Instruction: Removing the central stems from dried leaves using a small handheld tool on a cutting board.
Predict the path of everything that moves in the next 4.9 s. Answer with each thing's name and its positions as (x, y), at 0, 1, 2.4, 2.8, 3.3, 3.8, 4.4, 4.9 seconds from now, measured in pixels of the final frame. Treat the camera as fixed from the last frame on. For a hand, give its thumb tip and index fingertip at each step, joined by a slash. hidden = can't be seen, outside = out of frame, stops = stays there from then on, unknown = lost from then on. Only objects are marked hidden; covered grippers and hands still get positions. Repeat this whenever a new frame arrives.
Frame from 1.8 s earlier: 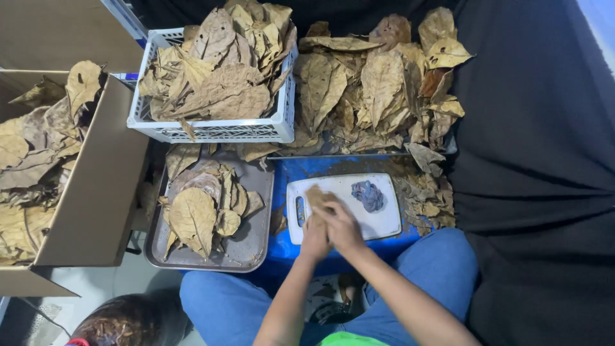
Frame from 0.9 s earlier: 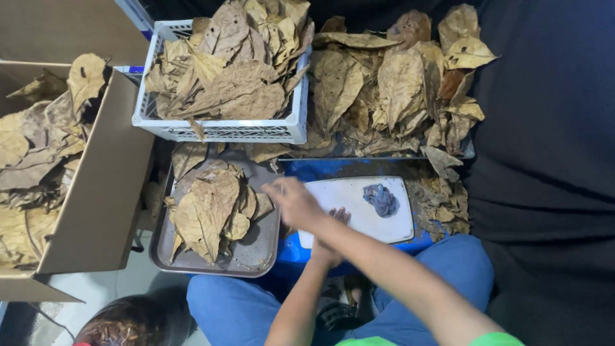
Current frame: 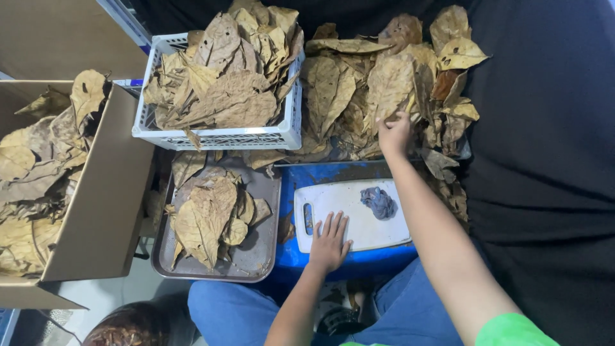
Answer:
teardrop-shaped tan dried leaf: (392, 86) (359, 218) (357, 216) (355, 216) stops
crumpled blue-gray cloth: (379, 202) (379, 202) (354, 238) (356, 227) (361, 198) (358, 233) (359, 218) (363, 196)
left hand: (351, 240)/(346, 217) (347, 243)/(337, 214) (347, 249)/(346, 219) (357, 250)/(343, 217) (361, 255)/(342, 217) (352, 250)/(342, 217) (350, 256)/(341, 217) (349, 256)/(337, 214)
right hand: (381, 120)/(397, 114) (360, 249)/(358, 251) (351, 251)/(352, 238) (351, 239)/(354, 223) (356, 205)/(357, 194) (357, 238)/(353, 225) (353, 221)/(353, 210) (357, 202)/(360, 189)

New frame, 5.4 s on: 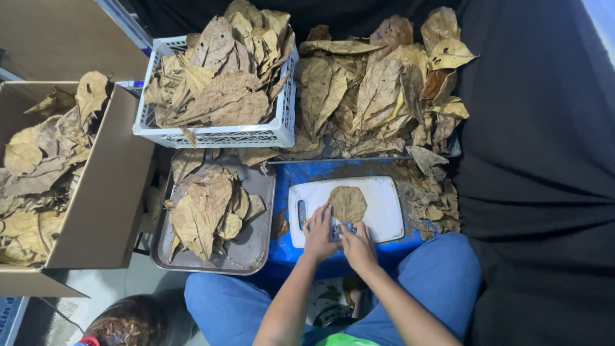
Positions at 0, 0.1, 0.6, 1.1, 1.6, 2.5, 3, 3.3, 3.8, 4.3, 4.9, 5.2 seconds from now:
crumpled blue-gray cloth: (344, 231) (344, 225) (339, 194) (353, 210) (346, 219) (346, 208) (345, 216) (340, 197) (349, 203) (344, 223) (347, 186) (345, 208)
right hand: (340, 237)/(340, 225) (340, 230)/(341, 218) (334, 200)/(333, 189) (351, 213)/(350, 200) (341, 221)/(342, 210) (345, 213)/(342, 202) (341, 220)/(338, 208) (337, 204)/(334, 192) (347, 208)/(344, 196) (341, 226)/(345, 213) (339, 192)/(346, 179) (343, 212)/(347, 198)

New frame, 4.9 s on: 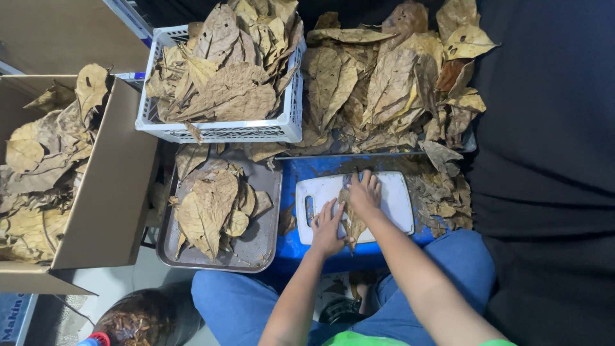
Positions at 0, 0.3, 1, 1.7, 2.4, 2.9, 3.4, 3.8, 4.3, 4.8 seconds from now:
teardrop-shaped tan dried leaf: (353, 209) (358, 198) (355, 199) (355, 199) (354, 197) (353, 202) (356, 201) (354, 196) (352, 202) (360, 200)
crumpled blue-gray cloth: (356, 180) (355, 203) (360, 200) (362, 204) (362, 207) (367, 178) (358, 239) (359, 215) (365, 181) (356, 228)
right hand: (348, 186)/(355, 172) (353, 208)/(356, 193) (356, 206)/(360, 193) (359, 210)/(353, 202) (357, 216)/(366, 207) (359, 186)/(362, 173) (354, 244)/(350, 230) (361, 221)/(357, 208) (363, 186)/(363, 174) (356, 233)/(351, 219)

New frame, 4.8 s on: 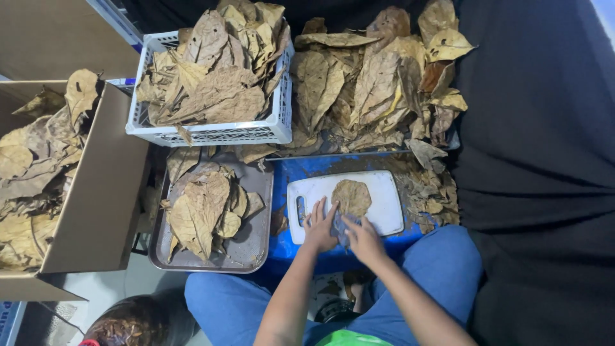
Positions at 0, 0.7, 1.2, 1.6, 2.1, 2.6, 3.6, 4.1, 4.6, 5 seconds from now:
teardrop-shaped tan dried leaf: (351, 200) (343, 206) (346, 203) (349, 198) (343, 204) (347, 195) (343, 210) (348, 198) (346, 198) (341, 204)
crumpled blue-gray cloth: (347, 227) (346, 188) (352, 193) (349, 218) (340, 189) (347, 205) (337, 185) (344, 225) (350, 206) (351, 184)
right hand: (348, 232)/(342, 218) (347, 193)/(342, 182) (352, 200)/(347, 186) (349, 224)/(342, 212) (341, 193)/(334, 183) (350, 211)/(342, 197) (333, 201)/(331, 183) (347, 233)/(342, 217) (347, 212)/(345, 198) (348, 190)/(350, 177)

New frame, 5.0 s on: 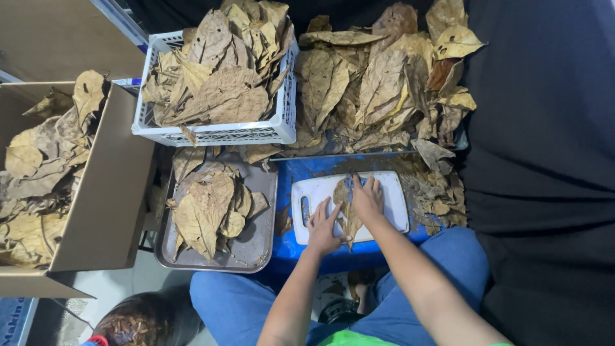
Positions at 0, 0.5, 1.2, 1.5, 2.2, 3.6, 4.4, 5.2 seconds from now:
teardrop-shaped tan dried leaf: (346, 204) (353, 200) (348, 200) (350, 201) (353, 216) (362, 203) (355, 199) (352, 204)
crumpled blue-gray cloth: (357, 184) (353, 231) (363, 191) (373, 180) (384, 189) (388, 183) (354, 226) (344, 188)
left hand: (350, 239)/(341, 202) (346, 239)/(345, 205) (352, 238)/(343, 204) (350, 238)/(342, 204) (340, 237)/(325, 206) (349, 244)/(355, 220) (348, 242)/(345, 211) (355, 237)/(332, 205)
right hand: (354, 190)/(356, 177) (352, 239)/(347, 225) (361, 194)/(362, 183) (372, 182)/(375, 171) (347, 201)/(339, 202) (388, 205)/(382, 185) (348, 240)/(349, 225) (341, 198)/(341, 185)

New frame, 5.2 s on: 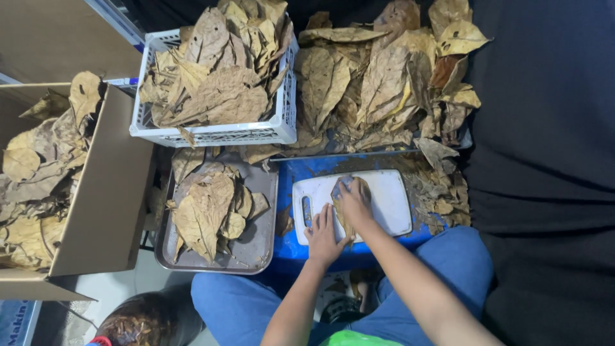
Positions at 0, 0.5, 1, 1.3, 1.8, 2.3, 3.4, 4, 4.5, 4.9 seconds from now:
crumpled blue-gray cloth: (343, 187) (350, 203) (349, 210) (344, 192) (347, 184) (349, 224) (348, 202) (347, 211) (342, 183) (348, 203)
right hand: (340, 197)/(340, 184) (350, 211)/(349, 196) (340, 222)/(346, 211) (338, 204)/(338, 190) (343, 191)/(345, 180) (346, 233)/(349, 219) (345, 212)/(341, 198) (339, 219)/(345, 216) (338, 189)/(337, 178) (346, 208)/(347, 198)

